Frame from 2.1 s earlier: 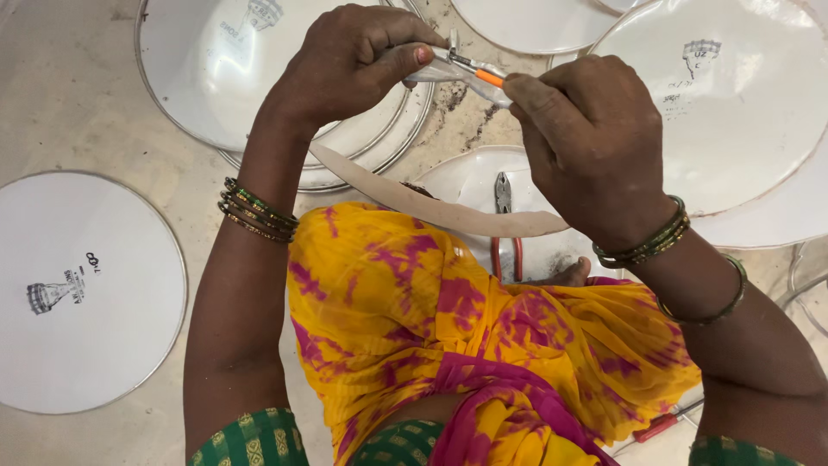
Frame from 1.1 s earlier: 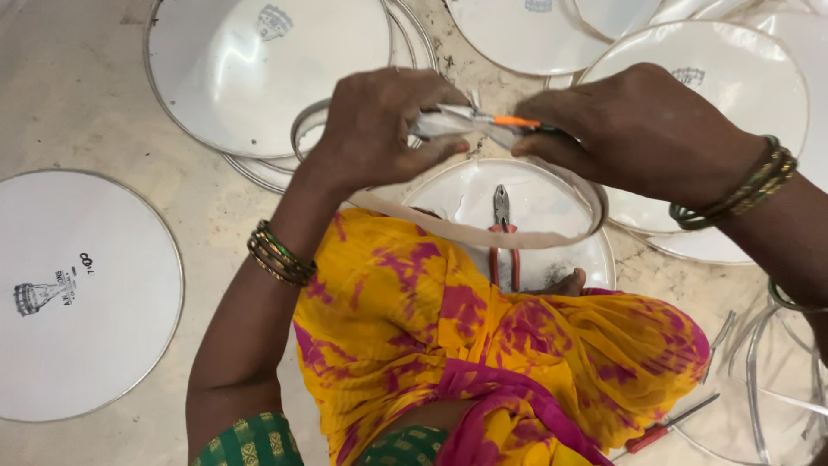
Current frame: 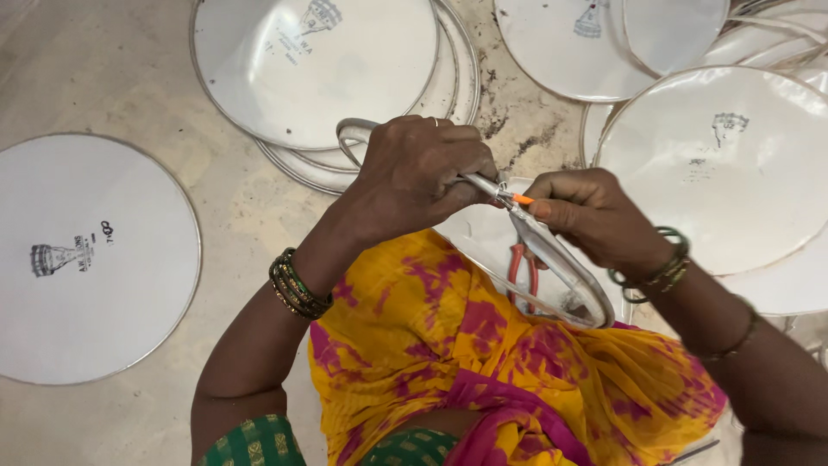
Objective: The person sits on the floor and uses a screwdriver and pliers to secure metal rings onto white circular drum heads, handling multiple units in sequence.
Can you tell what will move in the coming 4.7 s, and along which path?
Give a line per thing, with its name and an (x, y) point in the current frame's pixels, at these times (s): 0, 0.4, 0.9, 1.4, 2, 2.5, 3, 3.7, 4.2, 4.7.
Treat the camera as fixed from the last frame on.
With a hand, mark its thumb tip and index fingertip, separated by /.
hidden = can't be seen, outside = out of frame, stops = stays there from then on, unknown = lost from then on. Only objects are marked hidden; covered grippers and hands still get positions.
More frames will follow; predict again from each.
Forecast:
translucent round drum head: (479, 233) (531, 267) (558, 257) (552, 171) (531, 183) (537, 179) (532, 221) (518, 229) stops
silver metal rim strip: (489, 188) (517, 209) (540, 179) (586, 105) (617, 132) (580, 107) (569, 162) (537, 184) stops
orange and green screwdriver: (523, 199) (500, 195) (558, 160) (751, 163) (655, 232) (690, 234) (739, 248) (626, 243) stops
left hand: (492, 193)/(478, 177) (492, 204)/(459, 185) (497, 200)/(511, 136) (517, 118)/(503, 53) (619, 229)/(604, 142) (543, 167)/(546, 140) (562, 156)/(557, 134) (529, 184)/(517, 163) stops
right hand: (535, 205)/(526, 221) (525, 208)/(507, 223) (579, 164)/(567, 153) (693, 172)/(684, 163) (622, 236)/(648, 190) (651, 240)/(664, 194) (708, 251)/(722, 210) (646, 270)/(642, 234) (643, 262)/(634, 229) (640, 264)/(636, 235)

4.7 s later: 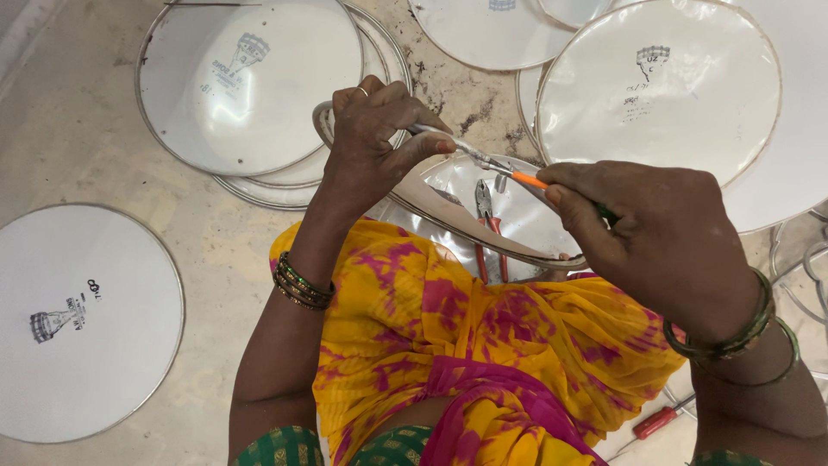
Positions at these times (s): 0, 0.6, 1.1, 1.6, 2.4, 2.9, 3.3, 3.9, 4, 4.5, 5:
translucent round drum head: (453, 198) (453, 194) (459, 193) (453, 178) (432, 144) (410, 135) (387, 129) (441, 118) (458, 116) (472, 127) (470, 128)
silver metal rim strip: (466, 149) (468, 133) (485, 147) (449, 119) (488, 77) (450, 120) (387, 129) (433, 125) (442, 123) (480, 134) (480, 134)
orange and green screwdriver: (532, 181) (532, 164) (559, 180) (669, 216) hidden hidden hidden hidden hidden hidden hidden
red-handled pliers: (486, 223) (486, 223) (486, 223) (486, 223) (492, 221) (508, 213) (553, 185) (529, 301) (522, 305) (519, 294) (500, 281)
left hand: (455, 149)/(440, 136) (462, 134)/(438, 127) (477, 151)/(454, 134) (435, 121)/(419, 110) (466, 83)/(451, 63) (458, 74)/(427, 91) (354, 34)/outside outside/(413, 19) outside/(420, 15) (459, 9)/(474, 42) (459, 15)/(477, 44)
right hand: (550, 197)/(543, 172) (546, 183)/(547, 155) (587, 200)/(577, 173) (672, 223)/(677, 211) (469, 254)/(487, 236) (488, 224)/(494, 230) (533, 186)/(529, 186) (523, 335)/(502, 300) (519, 346)/(498, 310) (516, 337)/(511, 317) (503, 325)/(495, 299)

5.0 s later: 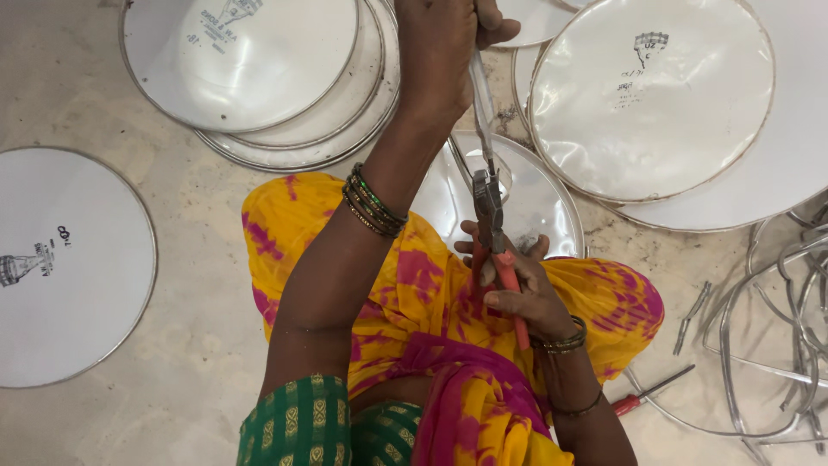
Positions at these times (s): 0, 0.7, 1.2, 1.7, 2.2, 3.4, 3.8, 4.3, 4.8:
translucent round drum head: (471, 97) (466, 92) (468, 94) (458, 121) hidden (455, 68) (485, 28) (479, 29) (458, 39)
silver metal rim strip: (481, 104) (475, 105) (476, 100) (458, 126) hidden (453, 107) (479, 80) (482, 100) (462, 182)
red-handled pliers: (495, 249) (488, 231) (481, 214) (462, 196) (461, 240) (471, 211) (498, 186) (501, 170) (519, 230)
left hand: outside/(487, 6) outside/(474, 7) outside/(480, 10) outside/(462, 18) unknown
right hand: (488, 302)/(481, 276) (475, 274)/(478, 259) (461, 247)/(469, 215) (438, 227)/(431, 208) (433, 262)/(428, 257) (454, 240)/(426, 206) (478, 215)/(450, 189) (476, 212)/(451, 185) (487, 286)/(458, 252)

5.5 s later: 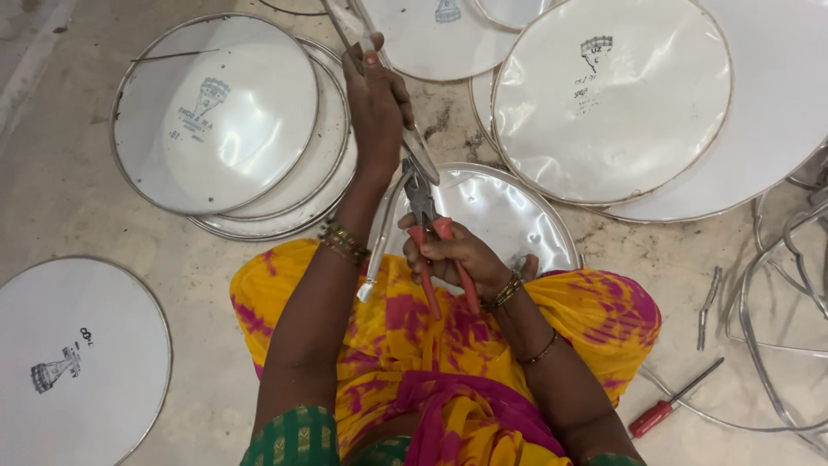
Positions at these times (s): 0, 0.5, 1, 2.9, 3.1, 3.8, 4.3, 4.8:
translucent round drum head: (382, 78) (393, 90) (398, 76) (373, 64) (379, 90) (404, 200) (401, 200) (394, 212)
silver metal rim strip: (392, 207) (397, 242) (399, 260) (619, 137) (742, 43) (775, 48) (733, 28) (710, 106)
red-handled pliers: (430, 230) (428, 244) (428, 259) (555, 167) (644, 141) (656, 140) (631, 118) (618, 183)
left hand: (370, 54)/(384, 39) outside outside (411, 31)/(379, 0) unknown
right hand: (425, 244)/(402, 224) (424, 280)/(407, 255) (416, 294)/(397, 261) (534, 197)/(535, 173) (604, 172)/(652, 125) (657, 165)/(643, 127) (634, 152)/(625, 110) (628, 199)/(639, 185)

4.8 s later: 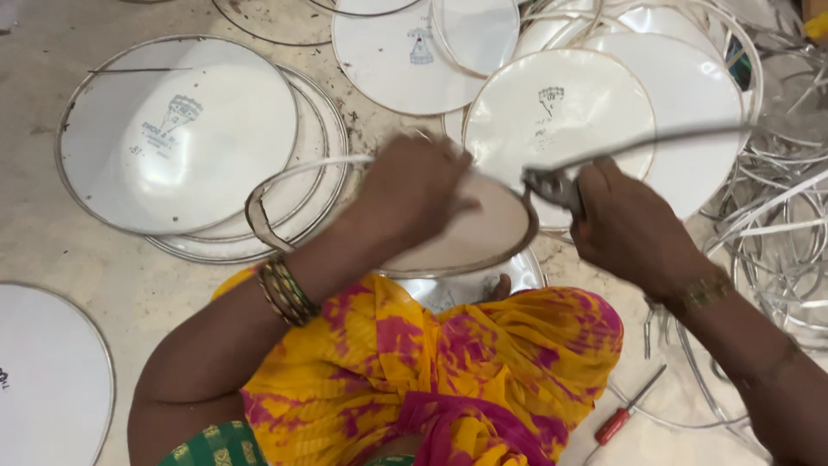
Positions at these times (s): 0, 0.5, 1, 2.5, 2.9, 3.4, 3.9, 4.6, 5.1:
translucent round drum head: (395, 217) (386, 254) (406, 259) (397, 290) (380, 244) (375, 235) (419, 227) (459, 235) (458, 241)
silver metal rim strip: (640, 142) (612, 369) (704, 306) (620, 348) (648, 206) (676, 201) (693, 191) (668, 220) (598, 157)
red-handled pliers: (576, 201) (648, 364) (725, 322) (680, 364) (687, 245) (678, 232) (685, 228) (677, 299) (618, 234)
left hand: (478, 207)/(458, 172) (492, 293)/(485, 281) (430, 243)/(388, 234) (375, 296)/(369, 280) (363, 224)/(322, 222) (363, 201)/(318, 200) (446, 215)/(410, 214) (477, 227)/(445, 224) (469, 238)/(436, 228)
right hand: (584, 213)/(592, 202) (647, 372)/(648, 349) (708, 326)/(700, 286) (686, 368)/(672, 357) (664, 257)/(675, 230) (653, 238)/(668, 215) (654, 231)/(664, 216) (644, 276)/(632, 278) (588, 228)/(590, 238)

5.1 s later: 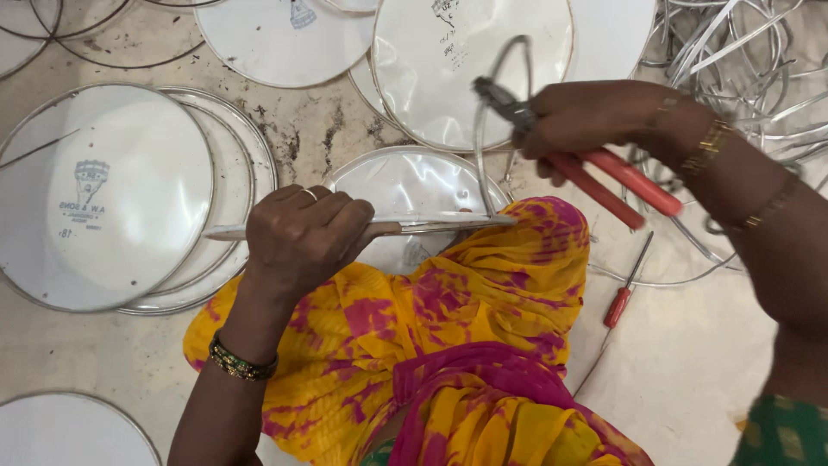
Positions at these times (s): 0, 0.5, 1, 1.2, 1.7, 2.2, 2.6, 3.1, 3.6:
translucent round drum head: (375, 229) (364, 229) (348, 150) (345, 127) (334, 125) (382, 132) (421, 199) (394, 202) (354, 123)
silver metal rim strip: (498, 71) (391, 200) outside (491, 23) (442, 48) outside (360, 93) (470, 24) (481, 26)
red-handled pliers: (556, 145) (454, 203) (525, 45) (476, 83) (431, 110) outside (493, 59) (511, 75) (483, 91)
left hand: (387, 220)/(346, 225) (370, 259)/(348, 270) (292, 179)/(276, 193) (280, 139)/(272, 141) (291, 136)/(286, 133) (352, 181)/(345, 174) (406, 220)/(415, 207) (379, 230)/(384, 210) (334, 173)/(325, 151)
right hand: (521, 150)/(531, 158) (461, 213)/(462, 215) (494, 57)/(510, 35) (449, 91)/(468, 65) (404, 119)/(424, 98) outside (475, 89)/(458, 97) (507, 108)/(494, 96) (457, 102)/(462, 89)

